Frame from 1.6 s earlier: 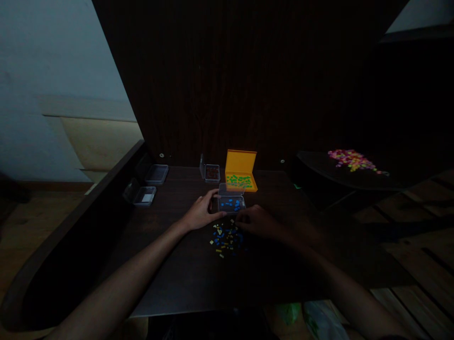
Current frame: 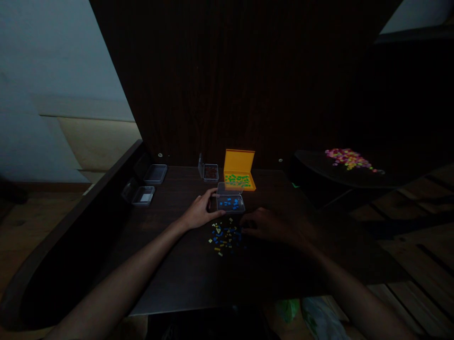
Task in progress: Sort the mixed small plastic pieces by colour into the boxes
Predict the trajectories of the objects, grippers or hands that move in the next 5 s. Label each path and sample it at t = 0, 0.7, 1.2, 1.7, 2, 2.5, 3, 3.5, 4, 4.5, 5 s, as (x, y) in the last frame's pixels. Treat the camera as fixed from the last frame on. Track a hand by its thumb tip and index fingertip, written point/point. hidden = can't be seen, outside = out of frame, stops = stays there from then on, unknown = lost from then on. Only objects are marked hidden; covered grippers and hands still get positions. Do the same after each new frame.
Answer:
small blue plastic piece: (242, 230) (222, 200) hidden hidden hidden hidden hidden hidden hidden hidden hidden
small blue plastic piece: hidden hidden hidden hidden hidden (233, 229) (233, 225) (226, 204) hidden hidden hidden
right hand: (243, 232)/(239, 228) (224, 200)/(221, 201) (231, 210)/(227, 209) (235, 231)/(233, 233) (235, 230)/(233, 230) (235, 231)/(234, 230) (235, 227)/(234, 226) (228, 204)/(227, 206) (239, 224)/(236, 220) (243, 239)/(235, 235) (242, 238)/(235, 236)

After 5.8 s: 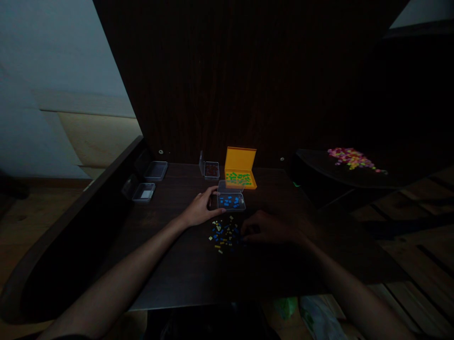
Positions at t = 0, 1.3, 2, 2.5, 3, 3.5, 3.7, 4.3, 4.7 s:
small blue plastic piece: (243, 239) (245, 233) (244, 229) (243, 229) (243, 228) (242, 228) (242, 228) (241, 215) (223, 201)
right hand: (245, 241)/(243, 239) (244, 237)/(246, 234) (247, 233)/(245, 232) (247, 231)/(242, 229) (241, 229)/(239, 230) (244, 233)/(240, 228) (244, 232)/(242, 230) (242, 223)/(244, 216) (225, 206)/(224, 205)

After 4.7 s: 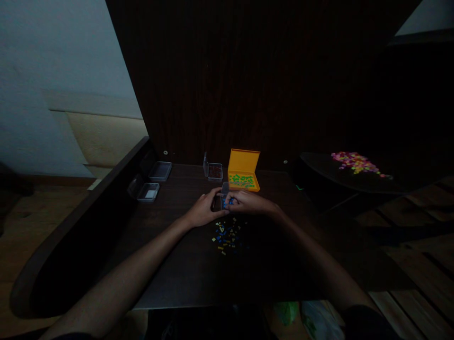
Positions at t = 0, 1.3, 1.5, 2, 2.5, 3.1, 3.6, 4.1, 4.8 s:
small blue plastic piece: hidden hidden hidden hidden hidden hidden (231, 226) (234, 203) hidden
right hand: (228, 208)/(227, 207) (229, 204)/(227, 206) (228, 204)/(225, 205) (228, 208)/(227, 211) (228, 207)/(226, 206) (233, 218)/(229, 218) (232, 227)/(230, 226) (236, 207)/(237, 211) (231, 230)/(229, 230)

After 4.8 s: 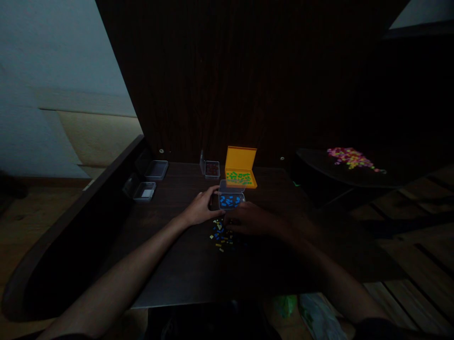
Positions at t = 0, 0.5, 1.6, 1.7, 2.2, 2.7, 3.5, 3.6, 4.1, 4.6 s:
small blue plastic piece: hidden hidden hidden hidden (220, 224) (231, 200) (230, 199) (230, 199) (228, 196) hidden
right hand: (229, 227)/(227, 227) (225, 229)/(226, 230) (230, 213)/(228, 211) (228, 222)/(224, 220) (225, 227)/(222, 225) (231, 201)/(231, 198) (233, 201)/(227, 199) (233, 201)/(226, 197) (232, 199)/(227, 197) (224, 219)/(219, 217)

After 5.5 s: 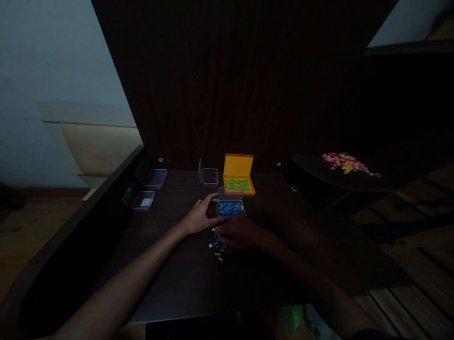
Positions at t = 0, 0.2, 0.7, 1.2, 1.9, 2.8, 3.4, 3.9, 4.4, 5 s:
small blue plastic piece: hidden hidden hidden hidden (214, 237) (214, 237) (233, 206) (230, 206) (233, 206) hidden
right hand: (221, 240)/(220, 240) (221, 242)/(220, 240) (222, 242)/(219, 240) (220, 242)/(218, 239) (216, 241)/(215, 233) (217, 241)/(216, 234) (235, 210)/(235, 209) (233, 209)/(232, 208) (236, 208)/(232, 207) (239, 246)/(236, 247)

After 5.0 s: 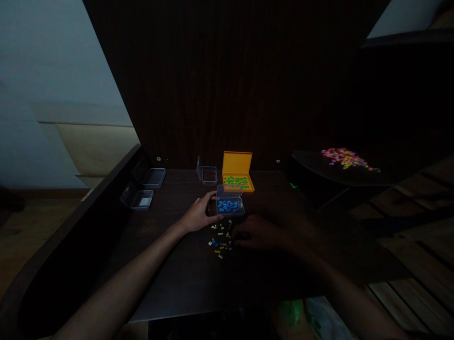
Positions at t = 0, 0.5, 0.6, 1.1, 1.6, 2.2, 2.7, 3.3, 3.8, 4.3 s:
right hand: (239, 243)/(235, 244) (240, 219)/(239, 219) (241, 210)/(241, 212) (240, 203)/(243, 205) (242, 206)/(243, 208) (240, 205)/(242, 207) (240, 203)/(242, 205) (240, 206)/(240, 206) (240, 203)/(242, 205) (243, 203)/(244, 207)

